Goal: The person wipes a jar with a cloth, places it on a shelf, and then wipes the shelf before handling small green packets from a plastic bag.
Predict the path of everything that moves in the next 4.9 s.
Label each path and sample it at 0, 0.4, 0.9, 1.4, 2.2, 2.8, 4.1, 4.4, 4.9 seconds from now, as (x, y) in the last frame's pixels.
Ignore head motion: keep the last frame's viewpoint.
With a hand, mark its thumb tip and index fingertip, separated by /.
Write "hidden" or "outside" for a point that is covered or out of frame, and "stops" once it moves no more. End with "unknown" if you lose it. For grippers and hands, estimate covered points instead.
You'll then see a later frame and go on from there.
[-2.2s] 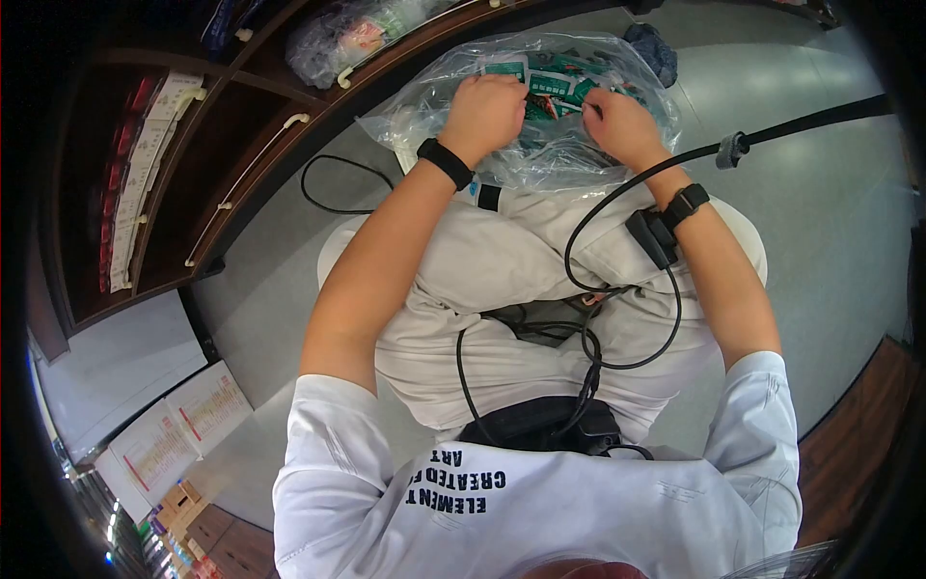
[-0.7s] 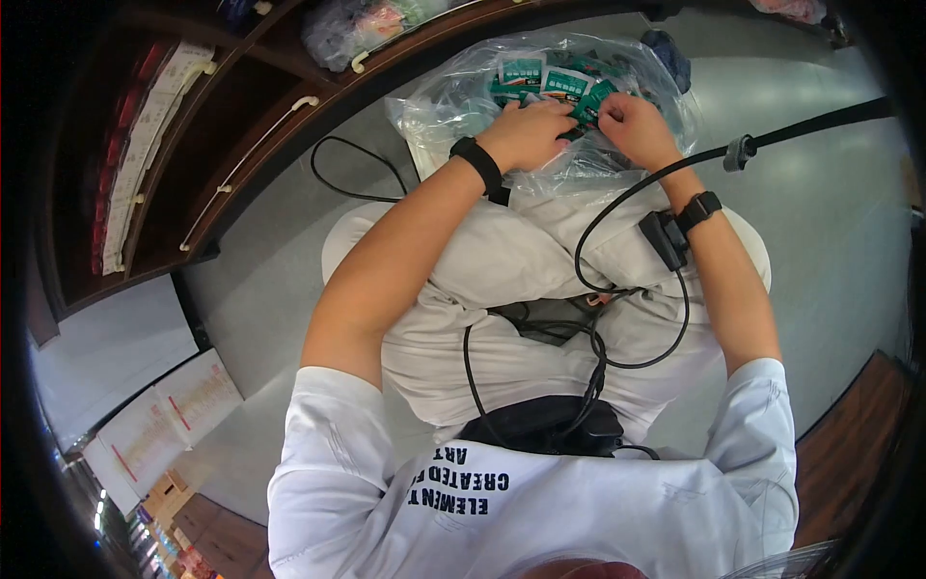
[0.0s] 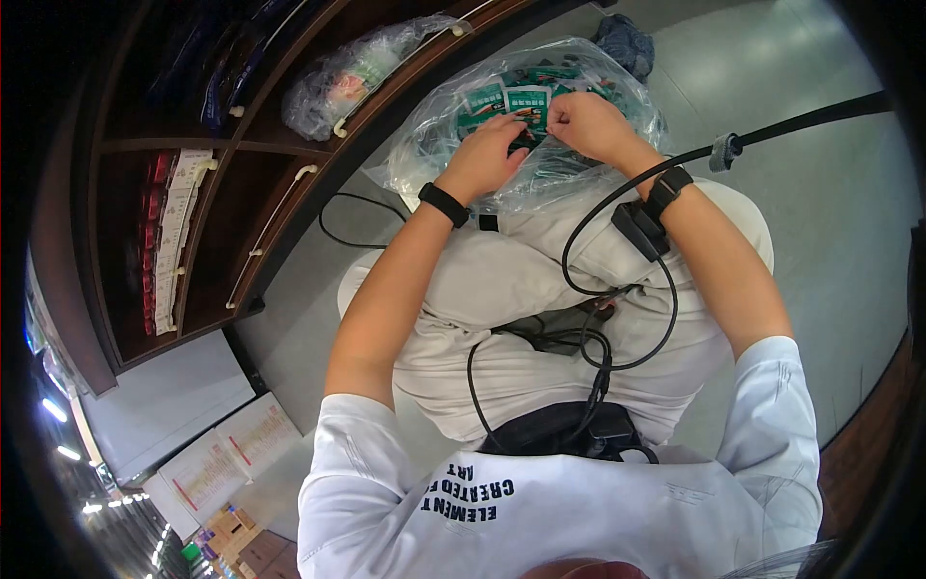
right hand: (555, 125)/(559, 121) (552, 118)/(561, 117) (550, 95)/(566, 99) (627, 29)/(625, 15) (564, 148)/(575, 146) (585, 133)/(583, 128) (575, 140)/(575, 141) (580, 144)/(579, 145) (557, 113)/(557, 103)

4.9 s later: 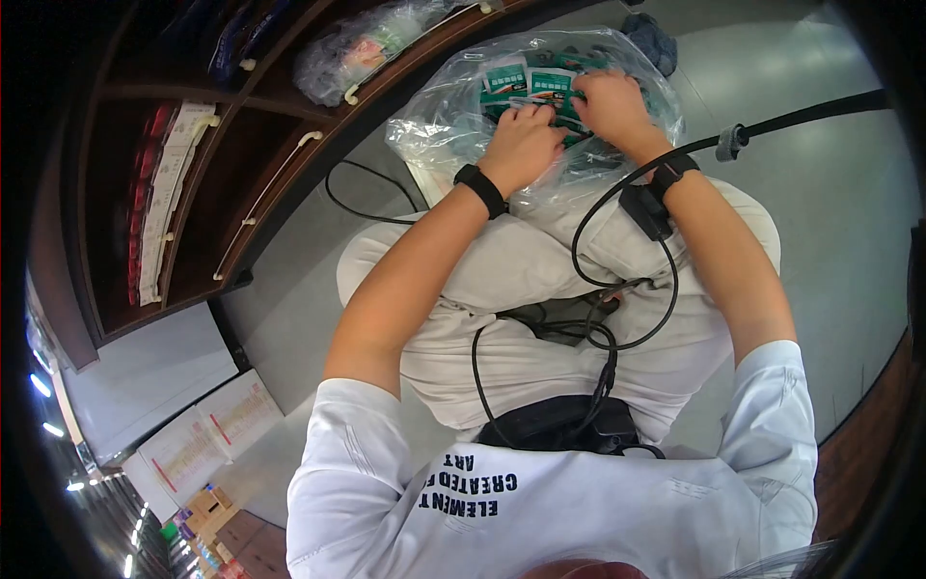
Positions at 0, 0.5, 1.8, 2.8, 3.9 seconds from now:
left hand: (557, 149)/(565, 135) (553, 132)/(547, 87) (554, 144)/(566, 129) (540, 110)/(531, 58) (542, 109)/(544, 103)
right hand: (581, 100)/(581, 91) (590, 79)/(585, 68) (593, 125)/(582, 112) (592, 107)/(588, 100) (574, 120)/(565, 116)

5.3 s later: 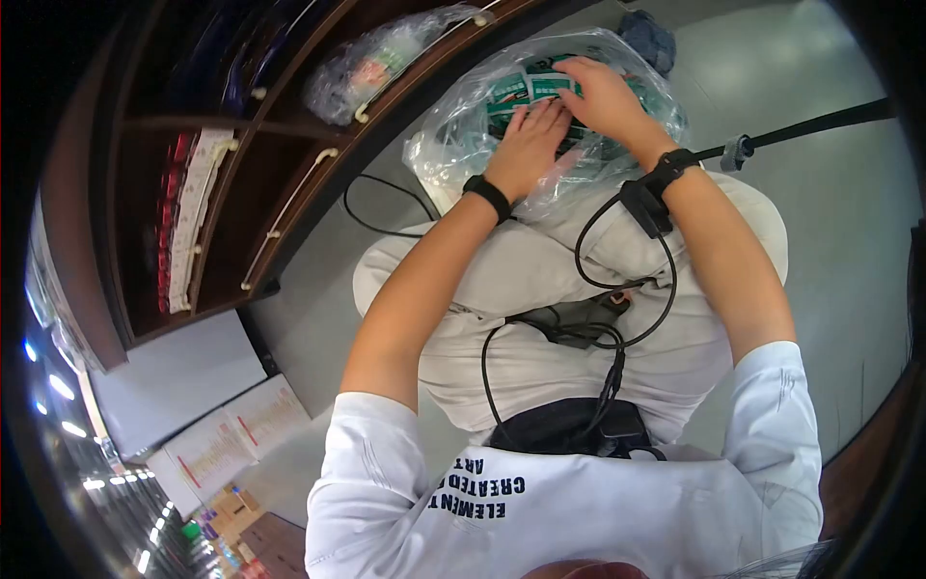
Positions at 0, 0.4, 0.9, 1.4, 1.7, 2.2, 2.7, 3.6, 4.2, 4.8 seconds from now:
bunch of small green packets: (543, 104) (537, 99) (541, 103) (550, 116) (558, 114) (553, 125) (561, 121) (568, 119) (570, 116) (568, 112)
left hand: (577, 154)/(567, 108) (589, 160)/(576, 109) (554, 141)/(544, 137) (529, 109)/(500, 74) (556, 140)/(568, 112) (525, 118)/(532, 113) (533, 130)/(541, 122) (575, 138)/(547, 95) (565, 128)/(562, 83) (575, 147)/(571, 113)
right hand: (565, 87)/(559, 66) (556, 93)/(545, 58) (570, 91)/(568, 86) (615, 87)/(622, 85) (588, 130)/(588, 116) (608, 156)/(628, 146) (598, 143)/(616, 137) (582, 63)/(578, 49) (588, 110)/(578, 97) (590, 81)/(587, 55)

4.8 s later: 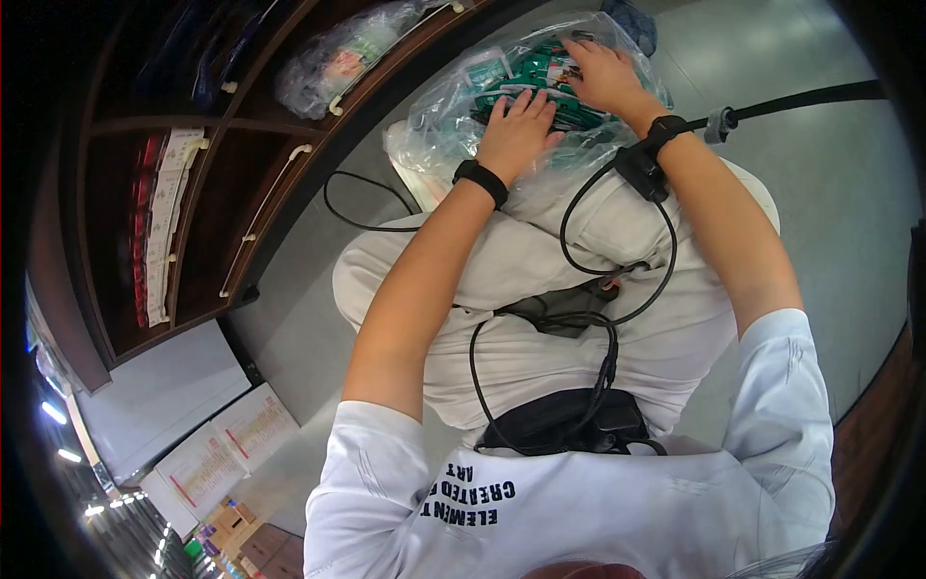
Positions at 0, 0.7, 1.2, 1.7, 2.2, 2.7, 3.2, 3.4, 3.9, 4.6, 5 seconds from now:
bunch of small green packets: (548, 100) (541, 106) (535, 110) (535, 110) (543, 106) (539, 102) (513, 94) (524, 99) (511, 88) (499, 91) (520, 97)
left hand: (557, 135)/(551, 101) (528, 101)/(519, 55) (513, 98)/(517, 78) (526, 114)/(523, 87) (554, 134)/(552, 96) (555, 137)/(546, 100) (494, 77)/(468, 53) (512, 84)/(509, 58) (484, 79)/(489, 73) (466, 63)/(468, 60) (515, 80)/(500, 78)
right hand: (570, 68)/(566, 43) (565, 95)/(560, 80) (549, 115)/(547, 100) (550, 107)/(559, 98) (568, 111)/(573, 111) (563, 71)/(566, 54) (514, 115)/(539, 86) (511, 146)/(540, 96) (517, 141)/(532, 89) (511, 104)/(536, 81) (522, 88)/(520, 62)

